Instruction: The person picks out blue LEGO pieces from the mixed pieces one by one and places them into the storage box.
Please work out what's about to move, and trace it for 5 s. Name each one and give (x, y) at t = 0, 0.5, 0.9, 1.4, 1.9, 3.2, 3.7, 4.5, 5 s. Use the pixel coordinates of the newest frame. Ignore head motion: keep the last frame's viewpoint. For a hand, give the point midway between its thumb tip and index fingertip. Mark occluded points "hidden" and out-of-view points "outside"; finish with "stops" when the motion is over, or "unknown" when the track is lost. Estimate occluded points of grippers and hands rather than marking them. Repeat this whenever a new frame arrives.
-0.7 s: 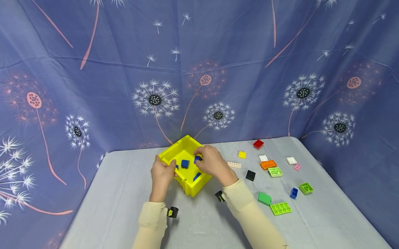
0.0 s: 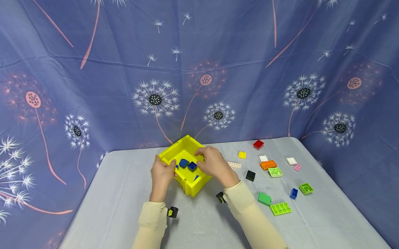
small blue LEGO brick: (294, 193) (294, 193) (294, 193) (294, 193) (294, 193) (292, 194) (292, 195) (288, 168) (277, 154)
right hand: (200, 159) (205, 154) (218, 146) (253, 143) (288, 155) (295, 192) (297, 193) (288, 170) (278, 155)

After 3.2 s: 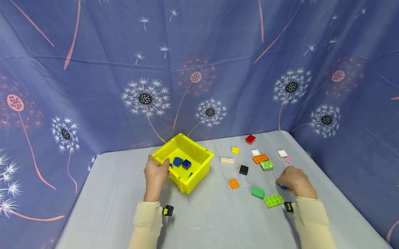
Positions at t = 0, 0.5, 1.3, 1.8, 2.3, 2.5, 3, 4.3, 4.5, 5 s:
small blue LEGO brick: (284, 186) (283, 187) (278, 161) (267, 148) (249, 137) (240, 134) (220, 133) (188, 173) (184, 178) (184, 178)
right hand: (286, 184) (288, 184) (279, 163) (268, 149) (250, 138) (241, 135) (219, 134) (189, 154) stops

